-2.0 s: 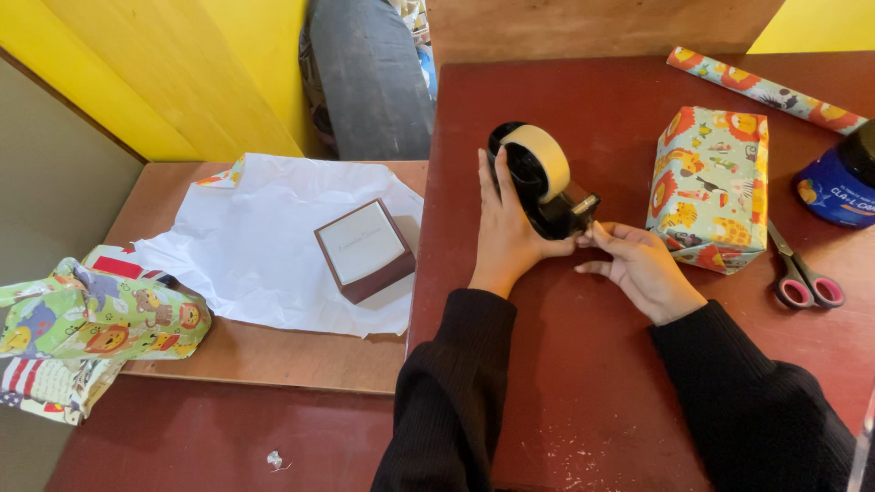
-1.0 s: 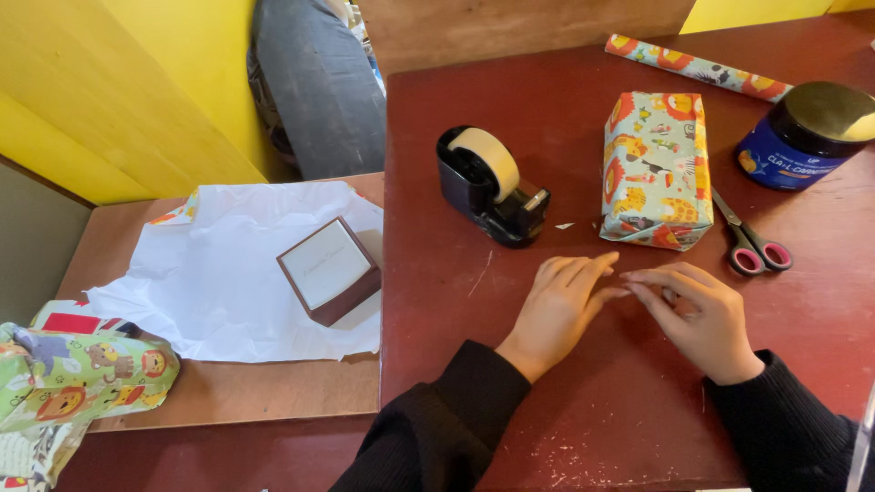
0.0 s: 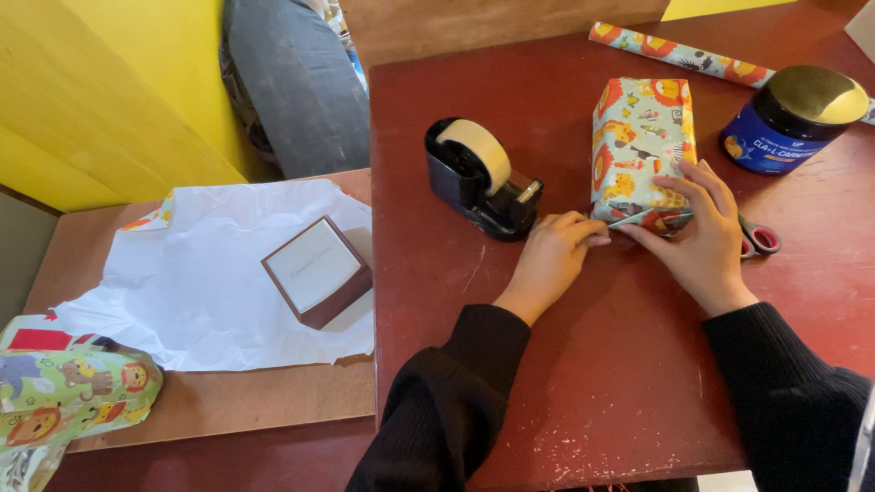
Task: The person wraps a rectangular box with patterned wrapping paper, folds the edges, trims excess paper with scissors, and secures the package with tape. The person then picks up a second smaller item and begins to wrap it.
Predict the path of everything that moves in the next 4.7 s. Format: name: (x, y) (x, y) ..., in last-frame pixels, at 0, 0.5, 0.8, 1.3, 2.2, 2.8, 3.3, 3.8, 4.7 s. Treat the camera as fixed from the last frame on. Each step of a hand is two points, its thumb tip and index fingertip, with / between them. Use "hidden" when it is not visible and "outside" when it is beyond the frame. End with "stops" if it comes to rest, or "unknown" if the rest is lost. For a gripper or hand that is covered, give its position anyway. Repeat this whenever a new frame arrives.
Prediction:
left hand: (599, 240)/(601, 231) (602, 232)/(601, 224) (605, 232)/(598, 223) (608, 230)/(597, 229) (613, 227)/(596, 222) (612, 229)/(595, 174) (585, 223)/(600, 175) (598, 228)/(598, 172) (615, 217)/(618, 175)
right hand: (628, 227)/(662, 181) (629, 226)/(658, 192) (632, 226)/(658, 191) (635, 226)/(655, 189) (635, 224)/(656, 188) (627, 226)/(656, 190) (623, 233)/(657, 187) (633, 246)/(685, 162) (655, 222)/(670, 169)

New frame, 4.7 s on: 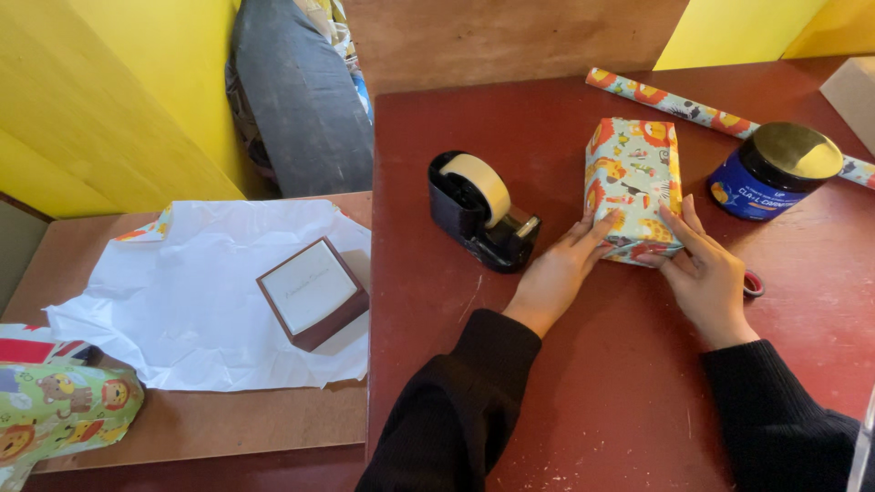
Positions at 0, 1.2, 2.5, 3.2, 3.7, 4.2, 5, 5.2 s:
box wrapped in animal-print paper: (633, 189) (639, 217) (631, 201) stops
piece of clear tape: hidden hidden hidden (542, 241) (550, 247) (551, 257) (540, 256) (542, 259)
left hand: (610, 250)/(614, 210) (633, 281)/(601, 214) (526, 260)/(461, 191) stops
right hand: (647, 257)/(663, 208) (697, 232)/(675, 246) (519, 224)/(533, 219) (552, 240)/(559, 255) (562, 238)/(562, 267) (562, 249)/(557, 269) (553, 258)/(541, 274) (551, 264)/(540, 277)

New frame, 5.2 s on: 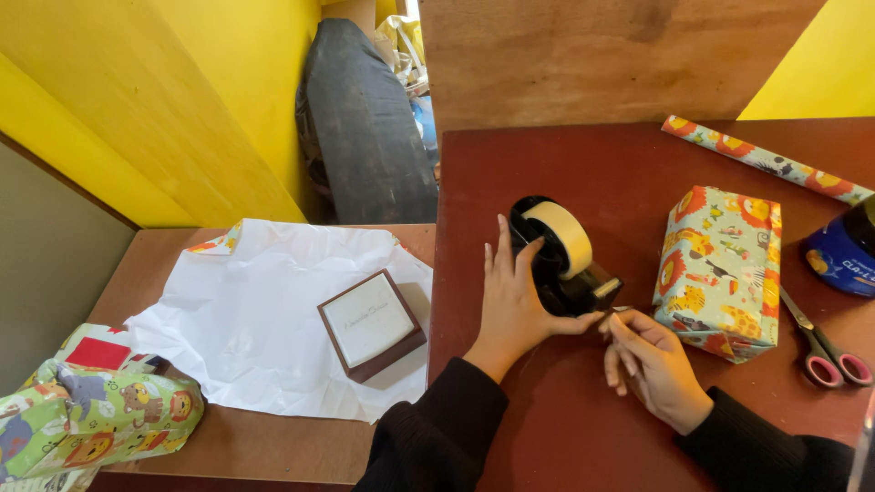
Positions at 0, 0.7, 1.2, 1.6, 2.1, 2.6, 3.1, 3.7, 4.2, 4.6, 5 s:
box wrapped in animal-print paper: (719, 271) (719, 271) (719, 271) (719, 271) (719, 271) (719, 271) (723, 263) (726, 252) (730, 254) (725, 256) (782, 241)
piece of clear tape: (610, 313) (732, 381) (745, 370) (750, 364) (733, 361) (731, 354) (733, 345) (743, 337) hidden hidden hidden
left hand: (595, 322)/(535, 239) (734, 398)/(723, 341) (728, 377)/(725, 368) (735, 370)/(734, 360) (727, 365)/(718, 356) (727, 361)/(723, 354) (729, 351)/(706, 351) (737, 352)/(721, 339) (725, 337)/(689, 250) (714, 309)/(676, 254) (717, 330)/(692, 259)
right hand: (620, 320)/(606, 333) (755, 398)/(740, 376) (772, 388)/(755, 361) (770, 380)/(810, 335) (755, 381)/(794, 338) (748, 367)/(792, 324) (748, 357)/(803, 312) (767, 345)/(773, 336) (768, 347)/(776, 338) (778, 296)/(762, 290) (800, 335)/(822, 277)

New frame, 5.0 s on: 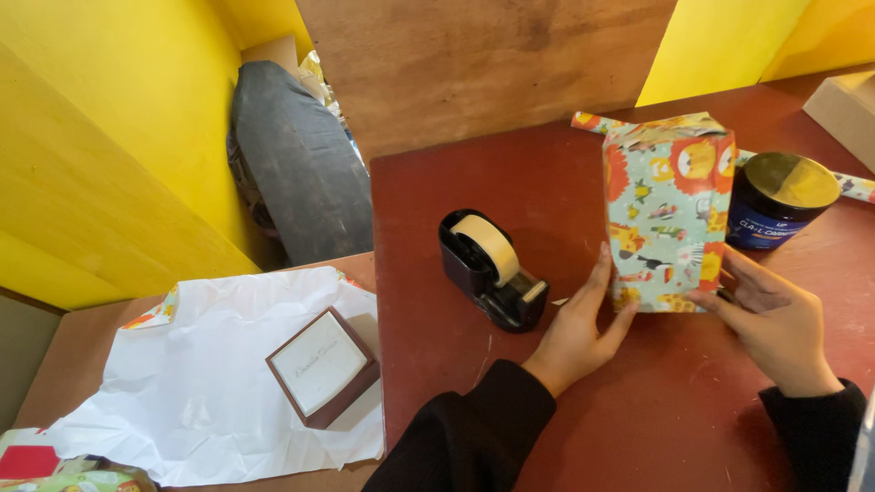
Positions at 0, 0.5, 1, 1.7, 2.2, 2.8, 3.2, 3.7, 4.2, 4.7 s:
box wrapped in animal-print paper: (667, 219) (630, 233) (629, 240) stops
piece of clear tape: hidden hidden hidden (516, 269) (534, 277) (551, 296) stops
left hand: (633, 307)/(602, 246) (604, 296)/(583, 256) (639, 307)/(622, 267) (538, 310)/(462, 209) (532, 306)/(454, 210) (535, 308)/(458, 210) stops
right hand: (704, 298)/(711, 244) (687, 301)/(692, 249) (644, 302)/(699, 218) (515, 268)/(528, 270) (528, 269)/(550, 274) (556, 286)/(557, 309) (554, 288)/(543, 301) (555, 286)/(542, 298) stops

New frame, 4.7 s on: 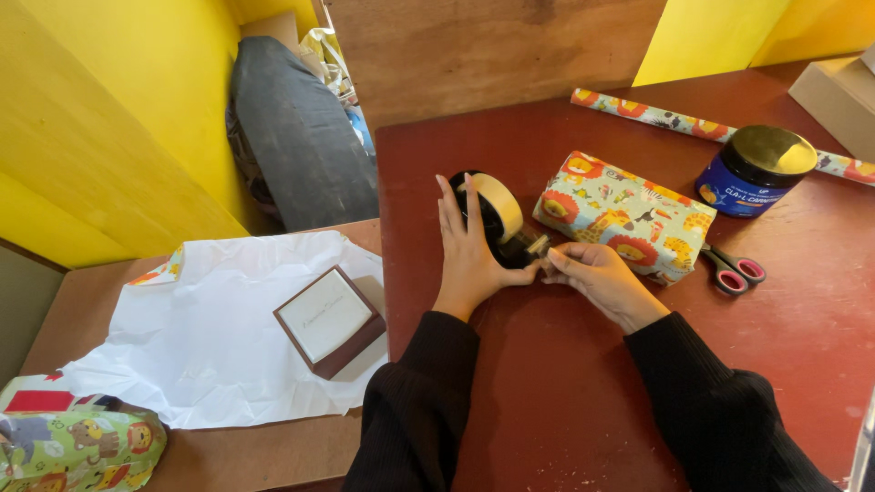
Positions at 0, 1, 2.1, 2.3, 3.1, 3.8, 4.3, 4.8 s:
box wrapped in animal-print paper: (625, 216) (625, 216) (625, 216) (616, 218) (659, 304) (653, 298) (637, 301) (635, 302)
piece of clear tape: (544, 257) (580, 239) (557, 237) (540, 220) (588, 251) (620, 241) (613, 259) (608, 270)
left hand: (536, 266)/(463, 178) (544, 259)/(551, 239) (547, 246)/(545, 235) (532, 236)/(527, 217) (567, 261)/(575, 256) (594, 270)/(602, 245) (584, 286)/(585, 264) (581, 288)/(586, 264)
right hand: (557, 253)/(544, 260) (598, 241)/(614, 224) (580, 247)/(636, 194) (607, 250)/(663, 162) (695, 297)/(684, 248) (649, 245)/(640, 247) (655, 267)/(644, 273) (644, 279)/(644, 285)

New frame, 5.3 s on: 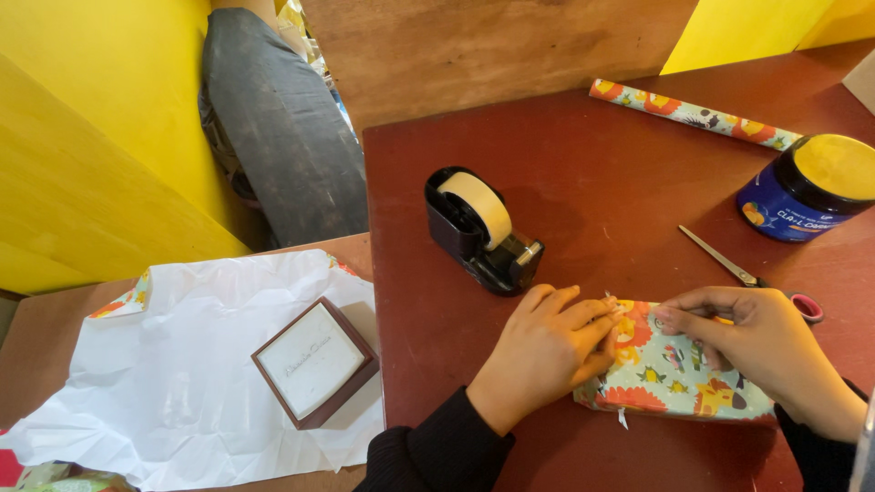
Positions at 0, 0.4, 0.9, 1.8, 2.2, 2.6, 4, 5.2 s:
box wrapped in animal-print paper: (677, 362) (674, 363) (678, 362) (695, 353) (676, 340) (682, 332) (618, 260) (622, 292)
left hand: (613, 340)/(615, 313) (634, 351)/(639, 316) (632, 352)/(637, 311) (600, 421)/(601, 267) (618, 360)/(598, 264) (645, 441)/(637, 331) (576, 302)/(555, 249) (611, 373)/(581, 259)
right hand: (666, 317)/(669, 318) (654, 314)/(658, 318) (686, 292)/(714, 253) (637, 393)/(635, 291) (682, 404)/(667, 271) (698, 408)/(731, 258) (604, 306)/(607, 246) (685, 259)/(672, 244)

